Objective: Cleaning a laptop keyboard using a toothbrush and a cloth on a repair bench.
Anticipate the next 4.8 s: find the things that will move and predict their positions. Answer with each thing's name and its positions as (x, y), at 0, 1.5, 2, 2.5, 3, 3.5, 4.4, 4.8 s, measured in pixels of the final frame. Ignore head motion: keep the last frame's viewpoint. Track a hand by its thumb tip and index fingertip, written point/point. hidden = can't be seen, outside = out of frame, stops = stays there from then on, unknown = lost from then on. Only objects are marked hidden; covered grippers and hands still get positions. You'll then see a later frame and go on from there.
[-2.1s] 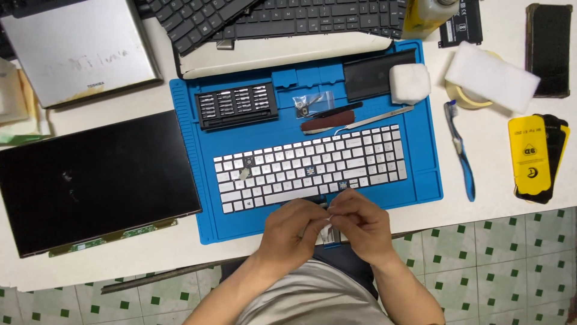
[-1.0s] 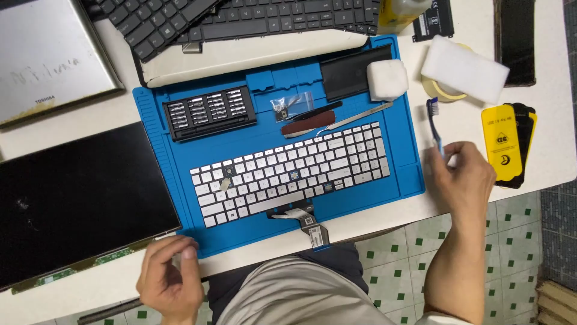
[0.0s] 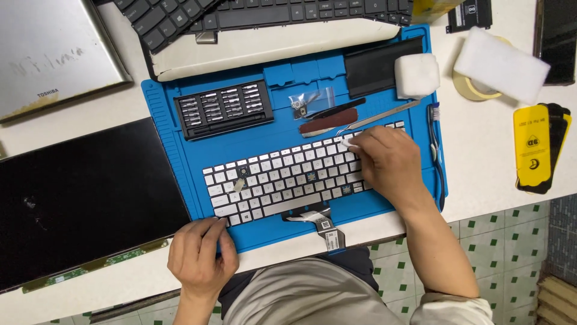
small white cloth: (348, 142) (328, 151) (333, 150) (304, 155) (281, 162) (252, 168) (246, 214) (227, 177)
left hand: (221, 228)/(222, 222) (216, 228)/(222, 223) (214, 228)/(222, 223) (215, 229)/(222, 223) (210, 230)/(218, 223) (210, 232)/(217, 223) (253, 236)/(249, 222) (220, 180)/(224, 176)
right hand: (357, 143)/(355, 144) (344, 155)/(332, 153) (345, 155)/(333, 152) (322, 157)/(309, 157) (304, 160)/(287, 162) (279, 168)/(260, 169) (258, 206)/(256, 207) (339, 190)/(335, 185)

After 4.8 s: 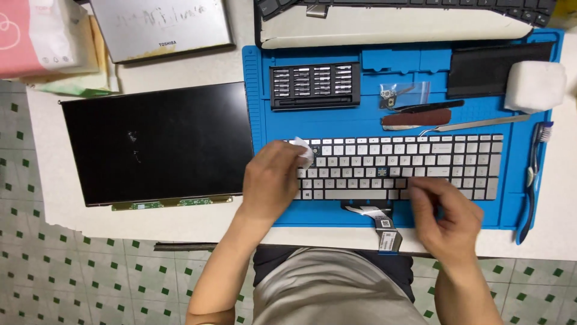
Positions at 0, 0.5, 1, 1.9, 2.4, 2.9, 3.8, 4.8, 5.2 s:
small white cloth: (303, 153) (305, 151) (287, 141) (270, 145) (390, 140) (397, 139) (246, 104) (287, 145) (287, 145)
left hand: (295, 154)/(301, 150) (300, 152)/(300, 154) (288, 148)/(290, 150) (271, 153)/(271, 155) (381, 147)/(385, 153) (376, 146)/(384, 155) (246, 116)/(247, 118) (282, 166)/(287, 159) (287, 166)/(288, 159)
right hand: (414, 190)/(411, 184) (426, 189)/(427, 180) (426, 189)/(430, 178) (430, 189)/(434, 177) (446, 186)/(444, 171) (444, 188)/(442, 171) (442, 180)/(443, 164) (431, 148)/(424, 139) (428, 148)/(423, 143)

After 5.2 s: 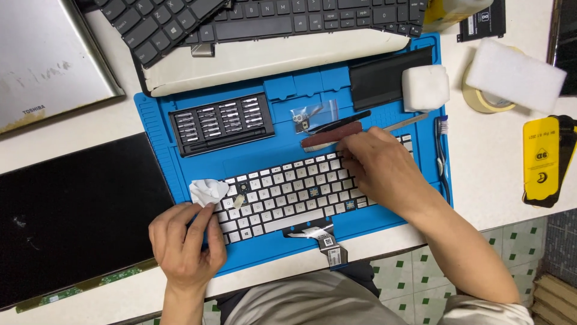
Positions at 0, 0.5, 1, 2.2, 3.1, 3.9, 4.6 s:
blue and white toothbrush: (442, 164) (442, 164) (442, 164) (442, 164) (442, 164) (442, 160) (351, 179)
small white cloth: (208, 191) (208, 191) (208, 191) (208, 191) (276, 160) (281, 146) (281, 146)
silver keycap: hidden hidden hidden (333, 236) (260, 237) (294, 173) (285, 174)
left hand: (212, 216)/(211, 208) (213, 220)/(212, 209) (213, 221)/(211, 210) (336, 251)/(334, 229) (254, 250)/(266, 231) (293, 179)/(303, 172) (283, 185)/(292, 168)
right hand: (350, 162)/(344, 159) (354, 164)/(344, 158) (352, 167)/(346, 161) (341, 257)/(339, 253) (288, 186)/(292, 179) (441, 163)/(450, 159) (361, 185)/(343, 180)

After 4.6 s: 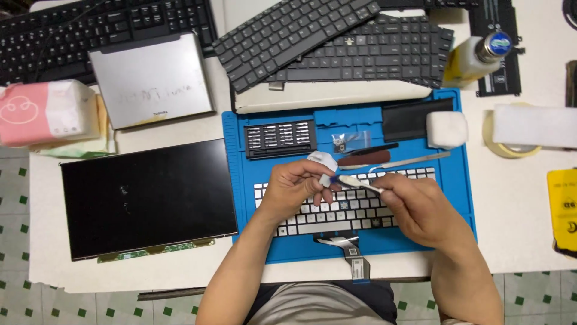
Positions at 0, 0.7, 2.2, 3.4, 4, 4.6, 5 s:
blue and white toothbrush: (379, 190) (366, 200) (369, 195) (380, 187) (364, 196) (366, 190) (376, 185)
right hand: (386, 189)/(372, 187) (381, 196)/(368, 190) (385, 196)/(371, 197) (389, 191)/(372, 188) (367, 195)/(354, 192) (367, 191)/(358, 186) (376, 188)/(364, 183)

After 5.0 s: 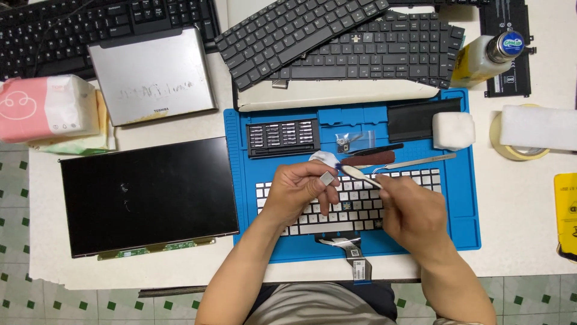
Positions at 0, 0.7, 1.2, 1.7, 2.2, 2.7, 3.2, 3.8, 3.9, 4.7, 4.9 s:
blue and white toothbrush: (381, 187) (365, 199) (373, 196) (387, 188) (371, 189) (372, 191) (444, 183) (417, 205) (416, 204) (416, 205) (417, 200)
silver keycap: (326, 179) (323, 183) (326, 181) (331, 178) (328, 178) (327, 175) (322, 186) (251, 220) stops
left hand: (327, 182)/(336, 172) (326, 184)/(333, 177) (327, 183)/(334, 177) (329, 178)/(329, 176) (328, 177)/(332, 174) (325, 178)/(330, 167) (322, 190)/(324, 178) (249, 219)/(247, 215) (248, 220)/(244, 215) (253, 224)/(250, 219) (252, 224)/(249, 218)
right hand: (381, 190)/(369, 185) (376, 198)/(363, 198) (378, 195)/(369, 196) (388, 190)/(377, 184) (374, 190)/(365, 188) (381, 196)/(371, 188) (449, 198)/(439, 192) (422, 212)/(417, 203) (425, 210)/(419, 202) stops

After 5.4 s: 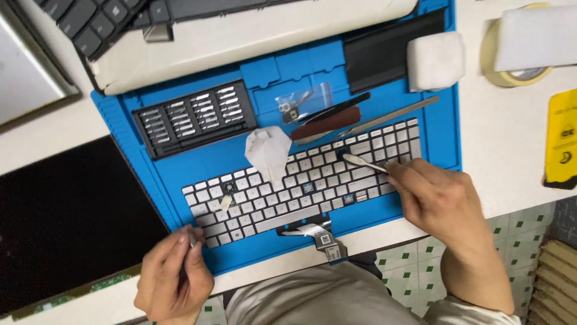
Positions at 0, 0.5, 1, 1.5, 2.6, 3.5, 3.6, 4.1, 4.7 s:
blue and white toothbrush: (389, 172) (386, 169) (391, 168) (383, 167) (386, 160) (391, 155) (393, 161) (394, 162) (399, 153)
silver keycap: (192, 238) (178, 179) (209, 160) hidden hidden hidden hidden hidden hidden
left hand: (193, 240)/(184, 233) (182, 181)/(173, 160) (218, 163)/(209, 142) (225, 162)/(226, 141) (232, 165)/(241, 143) (234, 173)/(254, 146) (230, 174)/(254, 146) (221, 175)/(250, 146) (216, 176)/(242, 147)
right hand: (399, 173)/(392, 168) (392, 169)/(389, 166) (395, 171)/(391, 167) (391, 169)/(383, 166) (398, 163)/(390, 161) (415, 155)/(393, 155) (407, 160)/(392, 160) (412, 159)/(395, 158) (425, 155)/(405, 153)

